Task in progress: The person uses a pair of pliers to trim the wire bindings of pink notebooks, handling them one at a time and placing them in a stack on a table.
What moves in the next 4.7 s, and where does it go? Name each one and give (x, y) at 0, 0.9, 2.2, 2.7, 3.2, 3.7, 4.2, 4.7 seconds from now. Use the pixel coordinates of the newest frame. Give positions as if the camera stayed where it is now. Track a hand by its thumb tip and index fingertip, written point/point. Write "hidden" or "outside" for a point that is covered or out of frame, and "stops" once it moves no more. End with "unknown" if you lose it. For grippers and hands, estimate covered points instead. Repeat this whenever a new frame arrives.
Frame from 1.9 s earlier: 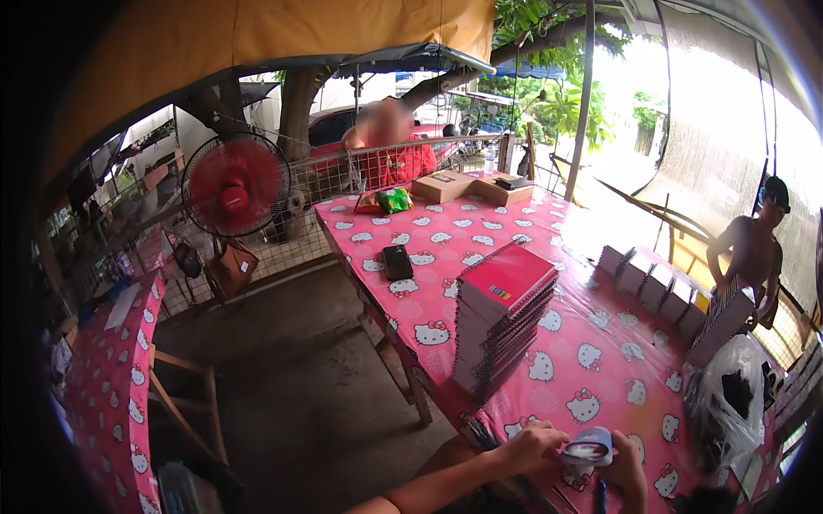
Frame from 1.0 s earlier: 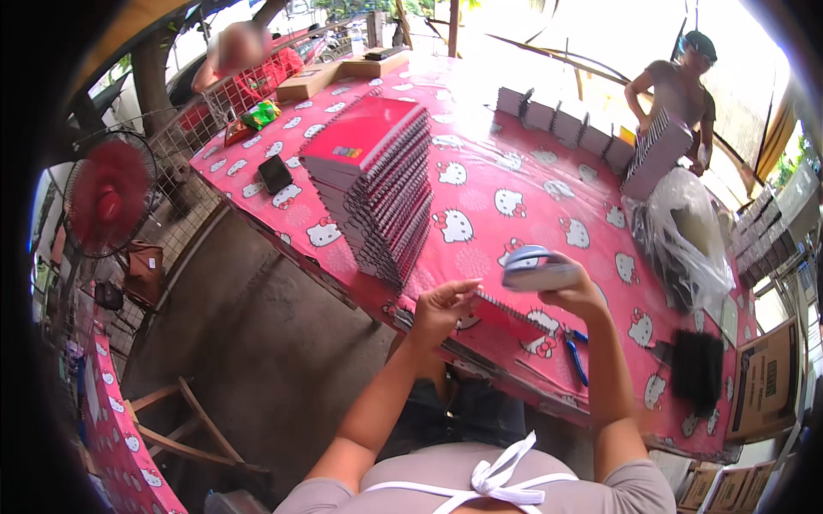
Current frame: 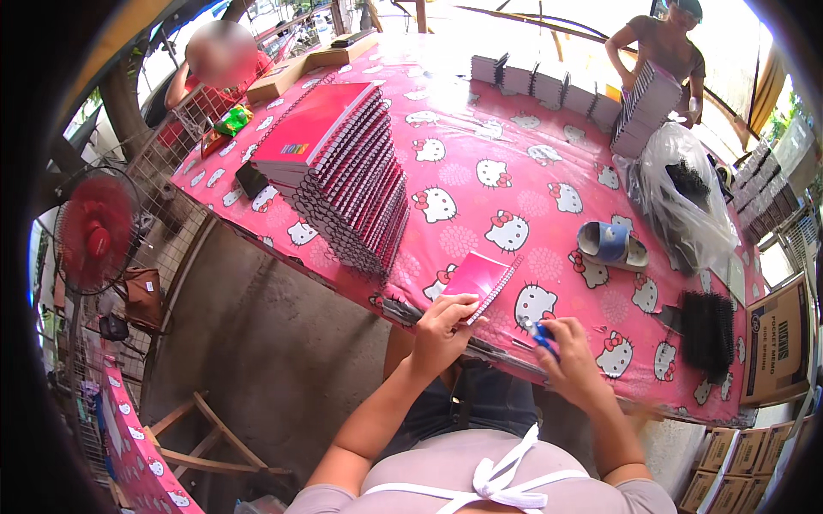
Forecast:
blue-handled pliers: (543, 337) (507, 346) hidden (584, 312) stops
stack of pink spiral notebooks: (334, 173) (334, 173) (334, 173) (363, 169) (447, 142) (495, 161) (466, 121) (462, 136)
left hand: (476, 319)/(477, 303) (485, 312)/(481, 296) (345, 235)/(308, 196) (373, 270)/(360, 249) (416, 234)/(419, 212) (436, 247)/(446, 223) (389, 77)/(451, 66) (409, 94)/(463, 95)
right hand: (539, 350)/(548, 321) (519, 335)/(510, 336) (450, 201)/(457, 161) (430, 218)/(426, 204) (478, 203)/(478, 192) (512, 219)/(509, 208) (516, 172)/(539, 96) (508, 191)/(537, 132)

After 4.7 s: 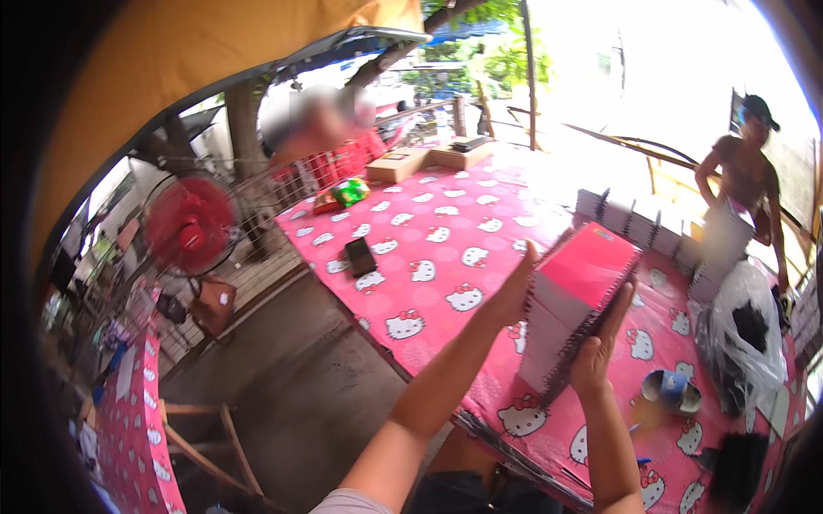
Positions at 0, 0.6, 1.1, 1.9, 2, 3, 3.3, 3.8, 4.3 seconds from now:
blue-handled pliers: (638, 452) (638, 452) (632, 428) (628, 324) (628, 325) (625, 337) (608, 342) (613, 356) (608, 359)
stack of pink spiral notebooks: (575, 306) (580, 312) (594, 318) stops
left hand: (531, 239)/(573, 244) (515, 318)/(543, 327) (479, 329)/(473, 324) (586, 321)/(577, 313) (585, 321)/(577, 315) (583, 319)/(561, 312) (577, 323)/(555, 307) (575, 328)/(556, 307) (569, 334)/(553, 313)
right hand: (594, 344)/(628, 290) (615, 460)/(645, 419) (627, 439)/(640, 421) (613, 344)/(633, 307) (613, 345)/(641, 313) (604, 347)/(647, 330) (596, 357)/(631, 350) (596, 366)/(633, 351) (591, 369)/(626, 359)

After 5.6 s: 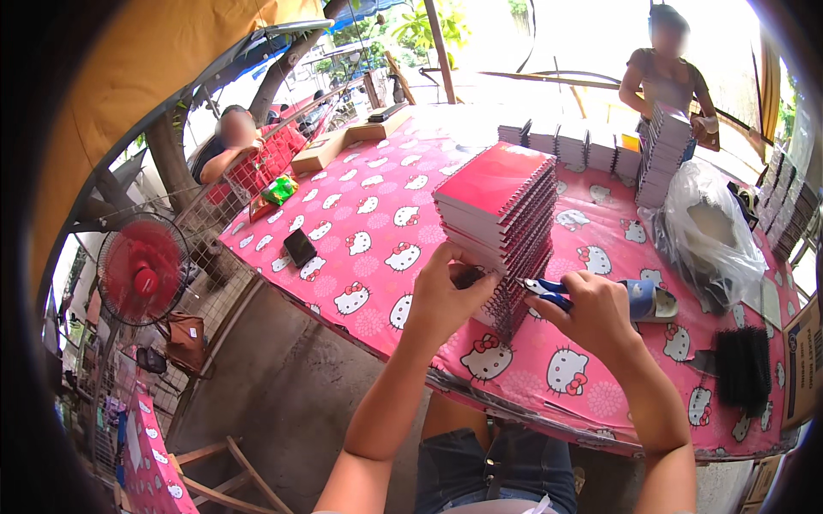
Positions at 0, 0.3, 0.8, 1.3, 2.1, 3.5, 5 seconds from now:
blue-handled pliers: (545, 290) (541, 291) (540, 299) (547, 305) (546, 314) (545, 322) (536, 320)
left hand: (497, 276)/(474, 259) (505, 280)/(482, 260) (501, 288)/(477, 271) (503, 297)/(479, 281) (507, 307)/(482, 287) (504, 315)/(484, 298) (507, 323)/(487, 305)
right hand: (534, 303)/(570, 290) (531, 305)/(568, 295) (529, 316)/(562, 299) (534, 315)/(568, 299) (533, 325)/(567, 312) (535, 333)/(567, 323) (528, 331)/(559, 321)

